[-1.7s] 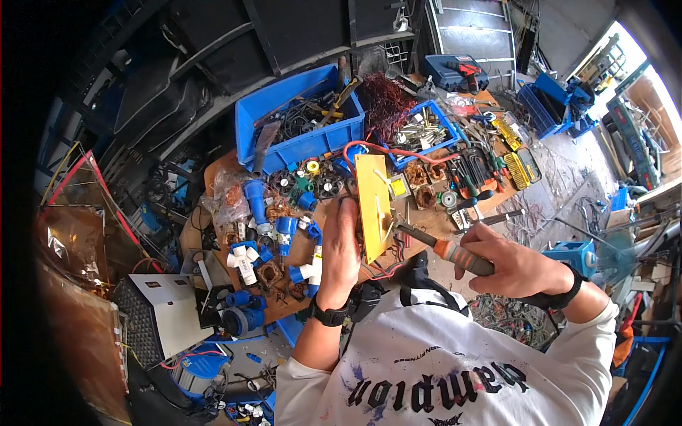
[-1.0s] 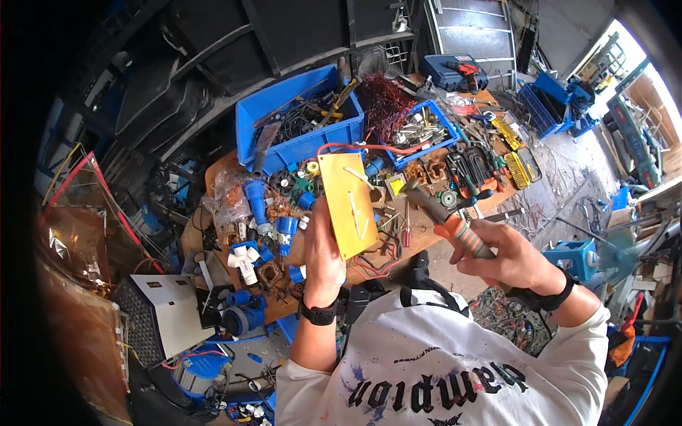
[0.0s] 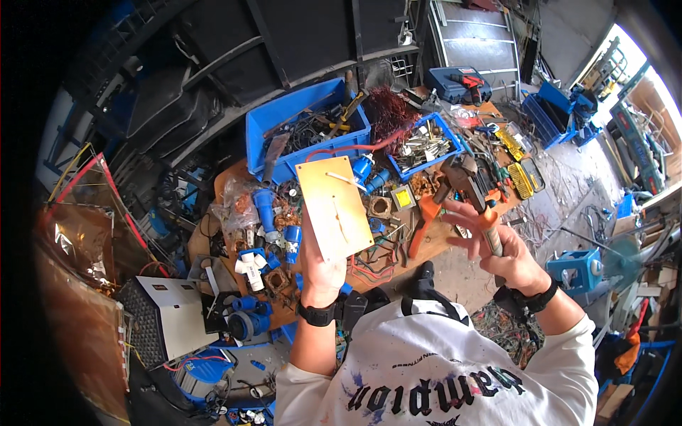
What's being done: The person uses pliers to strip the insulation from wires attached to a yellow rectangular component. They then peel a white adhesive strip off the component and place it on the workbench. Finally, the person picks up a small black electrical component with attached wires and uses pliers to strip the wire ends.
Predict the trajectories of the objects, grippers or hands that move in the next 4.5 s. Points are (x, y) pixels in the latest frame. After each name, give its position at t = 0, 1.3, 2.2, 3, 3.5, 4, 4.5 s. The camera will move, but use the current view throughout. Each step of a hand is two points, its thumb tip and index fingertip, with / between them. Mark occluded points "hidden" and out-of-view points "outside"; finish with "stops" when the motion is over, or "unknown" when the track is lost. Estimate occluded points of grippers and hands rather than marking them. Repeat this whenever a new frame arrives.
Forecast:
yellow rectangular board component with red wires: (334, 208) (311, 199) (261, 272) (279, 255) (282, 236) (351, 169) (419, 160)
large cutting pliers with orange and grey handles: (458, 208) (428, 221) (438, 258) (438, 254) (450, 223) (479, 177) (512, 176)
left hand: (316, 222)/(324, 195) (286, 210)/(311, 186) (258, 283)/(264, 270) (278, 264)/(280, 253) (273, 248)/(284, 232) (353, 184)/(333, 160) (395, 164)/(410, 148)
right hand: (487, 265)/(474, 255) (453, 269)/(425, 248) (439, 276)/(438, 271) (435, 267)/(435, 261) (451, 248)/(448, 218) (493, 228)/(491, 219) (531, 229)/(522, 220)

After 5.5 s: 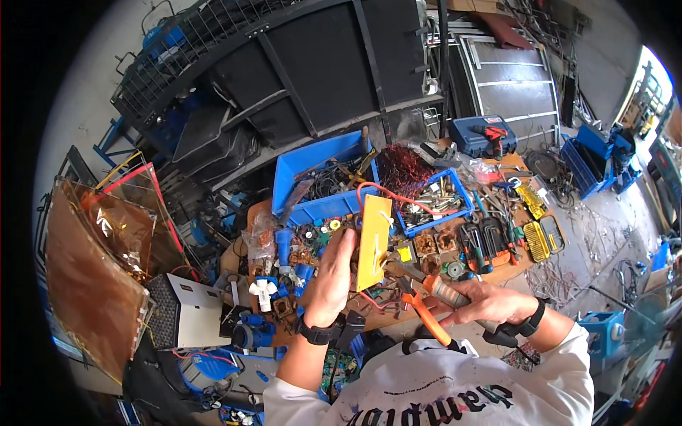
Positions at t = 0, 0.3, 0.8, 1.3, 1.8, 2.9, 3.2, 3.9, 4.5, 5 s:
yellow rectangular board component with red wires: (373, 242) (384, 246) (390, 248) (393, 249) (390, 252) (379, 251) (381, 246) (379, 245) (384, 252) (393, 263)
large cutting pliers with orange and grey handles: (424, 291) (428, 292) (435, 293) (440, 292) (440, 293) (448, 292) (453, 299) (460, 293) (458, 301) (458, 306)
left hand: (347, 233)/(363, 232) (363, 233)/(374, 230) (372, 235)/(381, 235) (376, 236)/(383, 239) (369, 241)/(381, 249) (355, 257)/(359, 232) (352, 252)/(368, 236) (360, 254)/(361, 228) (350, 255)/(376, 243) (358, 260)/(381, 246)
right hand: (450, 322)/(424, 292) (459, 327)/(428, 307) (464, 325)/(436, 298) (473, 325)/(457, 316) (472, 328)/(469, 313) (483, 329)/(460, 317) (489, 333)/(460, 317) (489, 328)/(466, 304) (485, 332)/(459, 305) (491, 331)/(467, 318)

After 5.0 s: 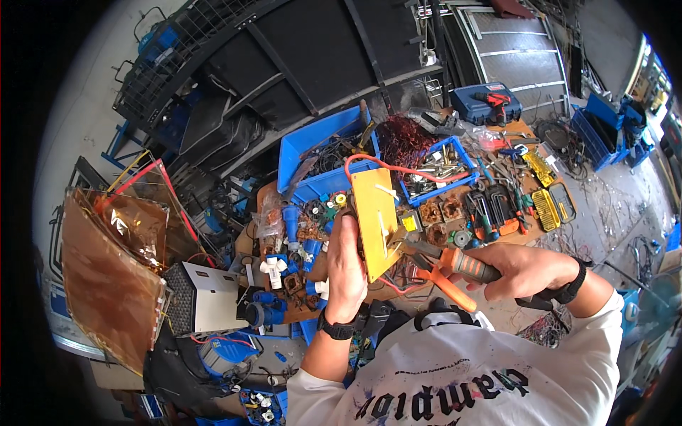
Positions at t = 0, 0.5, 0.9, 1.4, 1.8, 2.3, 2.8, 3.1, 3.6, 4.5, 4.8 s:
large cutting pliers with orange and grey handles: (443, 265) (441, 258) (440, 252) (438, 244) (437, 243) (437, 245) (435, 249) (438, 250) (437, 249) (439, 252) (442, 257)
left hand: (339, 219)/(365, 207) (353, 213)/(366, 208) (357, 210)/(367, 207) (357, 203)/(366, 200) (363, 202)/(363, 200) (359, 202)/(362, 200) (357, 204)/(361, 201) (361, 205)/(362, 201) (365, 205)/(365, 203) (354, 209)/(369, 212) (351, 216)/(369, 214)
right hand: (480, 294)/(454, 279) (483, 294)/(471, 284) (483, 290)/(456, 268) (479, 280)/(453, 264) (474, 276)/(450, 265) (472, 280)/(432, 257) (474, 281)/(446, 272) (472, 283)/(439, 266) (473, 289)/(451, 262) (465, 273)/(440, 240) (465, 288)/(457, 279)

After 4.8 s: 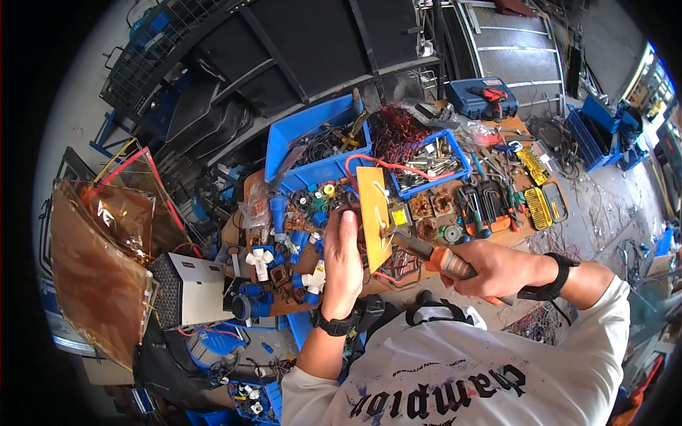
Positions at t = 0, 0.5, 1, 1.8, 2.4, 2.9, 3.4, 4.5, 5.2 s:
yellow rectangular board component with red wires: (374, 217) (374, 219) (369, 222) (316, 238) (289, 245) (283, 240) (287, 236) (293, 211) (286, 213)
large cutting pliers with orange and grey handles: (438, 259) (444, 264) (448, 255) (463, 246) (459, 255) (462, 257) (454, 240) (320, 261) (316, 254)
left hand: (343, 213)/(362, 210) (339, 217)/(364, 216) (332, 224)/(356, 210) (300, 252)/(301, 229) (273, 253)/(282, 239) (267, 243)/(280, 231) (271, 240)/(284, 228) (287, 220)/(292, 201) (268, 219)/(286, 204)
right hand: (461, 292)/(453, 282) (462, 296)/(451, 291) (466, 286)/(446, 270) (462, 264)/(458, 247) (455, 267)/(452, 254) (453, 269)/(456, 263) (444, 263)/(442, 252) (336, 300)/(327, 294) (328, 288)/(324, 287)

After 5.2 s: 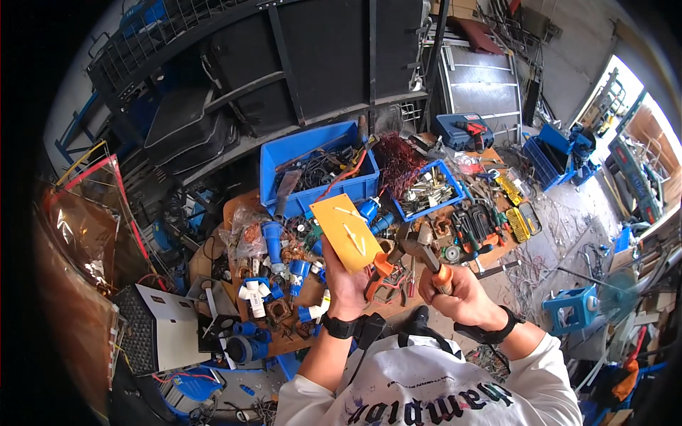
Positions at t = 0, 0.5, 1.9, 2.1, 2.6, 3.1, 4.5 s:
yellow rectangular board component with red wires: (346, 232) (310, 243) (298, 292) (291, 298) (295, 298) (298, 299) (388, 229)
large cutting pliers with orange and grey handles: (413, 268) (444, 255) (434, 297) (431, 297) (432, 298) (435, 301) (444, 276)
left hand: (326, 239)/(343, 223) (289, 252)/(306, 237) (296, 300)/(296, 291) (289, 303)/(287, 294) (292, 303)/(293, 296) (294, 305)/(297, 297) (365, 227)/(381, 219)
right hand: (431, 299)/(429, 299) (453, 284)/(453, 282) (436, 305)/(434, 301) (430, 305)/(430, 301) (433, 308)/(432, 301) (434, 312)/(434, 304) (461, 300)/(444, 289)

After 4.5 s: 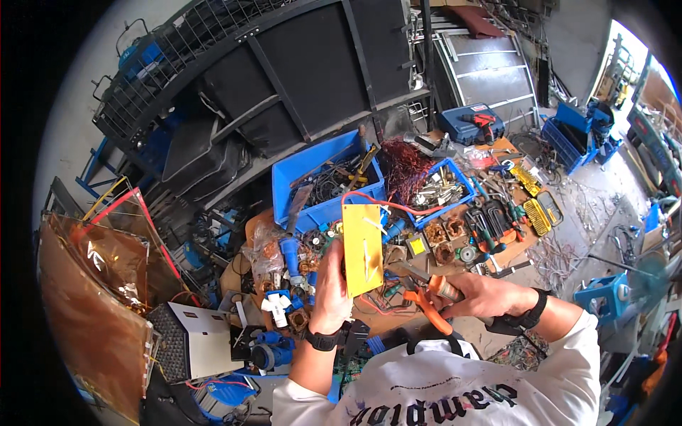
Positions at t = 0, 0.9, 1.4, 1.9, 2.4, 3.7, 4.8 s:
yellow rectangular board component with red wires: (362, 248) (369, 257) (367, 254) (365, 253) (365, 255) (352, 256) (384, 268)
large cutting pliers with orange and grey handles: (428, 290) (418, 301) (417, 299) (417, 294) (422, 294) (427, 282) (425, 243)
left hand: (338, 249)/(357, 238) (341, 249)/(359, 243) (343, 245)/(361, 245) (338, 248)/(356, 248) (341, 250)/(356, 248) (349, 266)/(342, 242) (366, 266)/(374, 258)
right hand: (445, 315)/(429, 303) (436, 325)/(437, 323) (430, 326)/(419, 309) (431, 319)/(430, 300) (431, 324)/(429, 304) (413, 305)/(416, 298) (399, 263)/(406, 252)

